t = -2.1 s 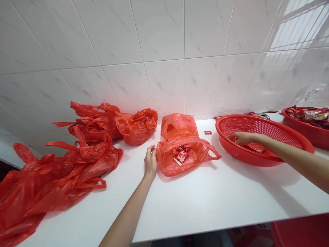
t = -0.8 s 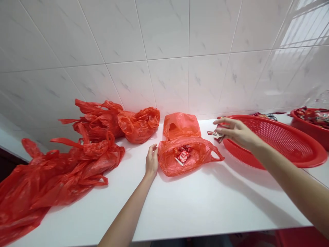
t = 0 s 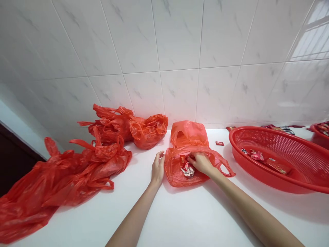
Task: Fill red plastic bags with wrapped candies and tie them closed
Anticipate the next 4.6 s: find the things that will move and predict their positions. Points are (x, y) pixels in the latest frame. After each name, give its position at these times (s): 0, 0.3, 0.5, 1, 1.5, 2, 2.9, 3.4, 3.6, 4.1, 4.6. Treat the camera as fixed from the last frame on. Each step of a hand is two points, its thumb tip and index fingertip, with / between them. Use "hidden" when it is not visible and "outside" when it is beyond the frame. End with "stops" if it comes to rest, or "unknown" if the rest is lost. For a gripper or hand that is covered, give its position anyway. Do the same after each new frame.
small red wrapped candy: hidden hidden hidden hidden (194, 164) (194, 171) (196, 169) (194, 170) (194, 171) (193, 169) (192, 173)
left hand: (164, 155)/(165, 152) (164, 155)/(165, 152) (164, 155)/(165, 152) (164, 155)/(165, 153) (163, 155)/(166, 153) (193, 170)/(194, 170) (196, 170)/(193, 179) (192, 169)/(192, 181) (191, 169)/(191, 182) (191, 168)/(191, 176) (187, 171)/(191, 171)
right hand: (190, 157)/(190, 161) (188, 157)/(188, 160) (191, 155)/(187, 156) (187, 157)/(185, 159) (193, 164)/(193, 168) (192, 174)/(191, 175) (195, 176)/(193, 176) (198, 173)/(196, 181) (198, 173)/(196, 182) (198, 171)/(199, 173) (198, 175)/(197, 173)

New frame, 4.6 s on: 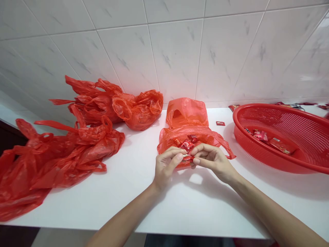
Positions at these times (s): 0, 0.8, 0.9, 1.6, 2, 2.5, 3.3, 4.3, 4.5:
left hand: (182, 155)/(187, 154) (191, 158)/(192, 156) (191, 157)/(193, 156) (190, 155)/(193, 164) (187, 152)/(190, 166) stops
right hand: (194, 159)/(192, 156) (193, 155)/(193, 162) (192, 156)/(193, 163) (192, 156)/(193, 164) (194, 154)/(195, 164) (193, 155)/(194, 165) (192, 156)/(197, 168) stops

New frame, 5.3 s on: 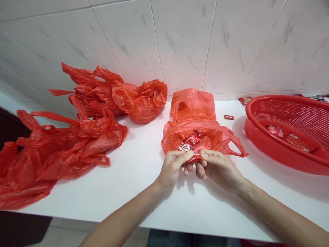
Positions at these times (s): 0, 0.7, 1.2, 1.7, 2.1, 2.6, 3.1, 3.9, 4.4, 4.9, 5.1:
small red wrapped candy: (196, 156) (197, 156) (196, 152) (189, 147) (189, 143) hidden hidden hidden hidden hidden hidden
left hand: (195, 151)/(201, 165) (195, 152)/(198, 167) (196, 151)/(198, 161) (195, 148)/(191, 157) (188, 144)/(180, 134) (174, 141)/(175, 131) (168, 139)/(160, 126) (164, 137)/(163, 127) (161, 137)/(162, 128) (167, 137)/(162, 124) (167, 134)/(160, 119)
right hand: (201, 154)/(207, 166) (201, 154)/(207, 167) (200, 152)/(201, 163) (197, 152)/(198, 160) (205, 143)/(203, 142) (219, 136)/(215, 134) (217, 140)/(220, 125) stops

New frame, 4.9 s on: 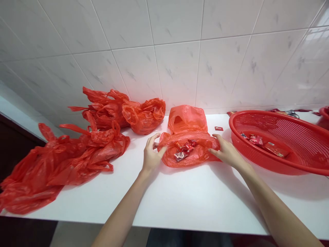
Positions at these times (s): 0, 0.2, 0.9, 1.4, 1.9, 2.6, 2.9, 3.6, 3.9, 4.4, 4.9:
red plastic bag with candies: (188, 150) (188, 150) (187, 149) (187, 149) (189, 142) (197, 149) (194, 144) (201, 144) (193, 143) (191, 133) (197, 135)
white and dark red patterned candy: (179, 156) (179, 156) (179, 156) (179, 156) (184, 149) hidden hidden hidden hidden hidden hidden
left hand: (165, 146)/(161, 134) (165, 143)/(159, 130) (164, 144)/(160, 132) (156, 140)/(155, 134) (155, 131)/(157, 124) (157, 113)/(161, 106) (150, 110)/(159, 104) (210, 117)/(212, 118) (197, 109)/(198, 112) (164, 100)/(157, 91) (153, 99)/(159, 104)
right hand: (210, 148)/(210, 137) (210, 147)/(210, 137) (210, 147)/(209, 136) (213, 145)/(211, 134) (232, 118)/(233, 112) (239, 94)/(232, 94) (240, 93)/(236, 91) (218, 109)/(211, 97) (197, 125)/(199, 103) (215, 98)/(213, 109) (222, 95)/(221, 107)

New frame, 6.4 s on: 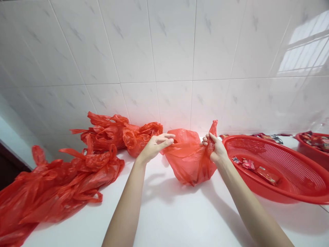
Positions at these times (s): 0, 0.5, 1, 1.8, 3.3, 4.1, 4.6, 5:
left hand: (174, 139)/(175, 146) (176, 146)/(173, 140) (173, 156)/(168, 150) (174, 140)/(169, 126) (165, 149)/(176, 142) (174, 157)/(180, 147) (173, 157)/(180, 146) (176, 153)/(177, 148)

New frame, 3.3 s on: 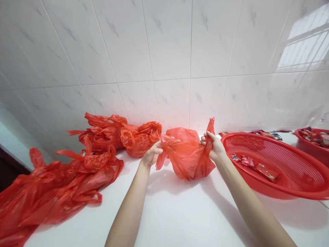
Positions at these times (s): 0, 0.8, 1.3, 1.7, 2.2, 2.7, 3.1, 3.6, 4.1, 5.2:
red plastic bag with candies: (190, 160) (191, 160) (191, 159) (191, 160) (188, 157) (188, 157) (188, 155) (186, 158) (186, 153) (184, 155)
left hand: (163, 148)/(174, 141) (172, 156)/(178, 146) (171, 156)/(178, 145) (174, 153)/(175, 147) (176, 136)/(172, 139) (177, 141)/(175, 140) (175, 135)/(173, 136) (173, 132)/(172, 134) (174, 132)/(172, 138) (168, 131)/(165, 137)
right hand: (204, 129)/(208, 135) (204, 129)/(208, 135) (205, 130)/(209, 135) (204, 130)/(209, 135) (203, 130)/(206, 135) (202, 130)/(205, 136) (203, 128)/(206, 135) (195, 135)/(198, 144) (191, 136)/(193, 144) (197, 130)/(201, 142)

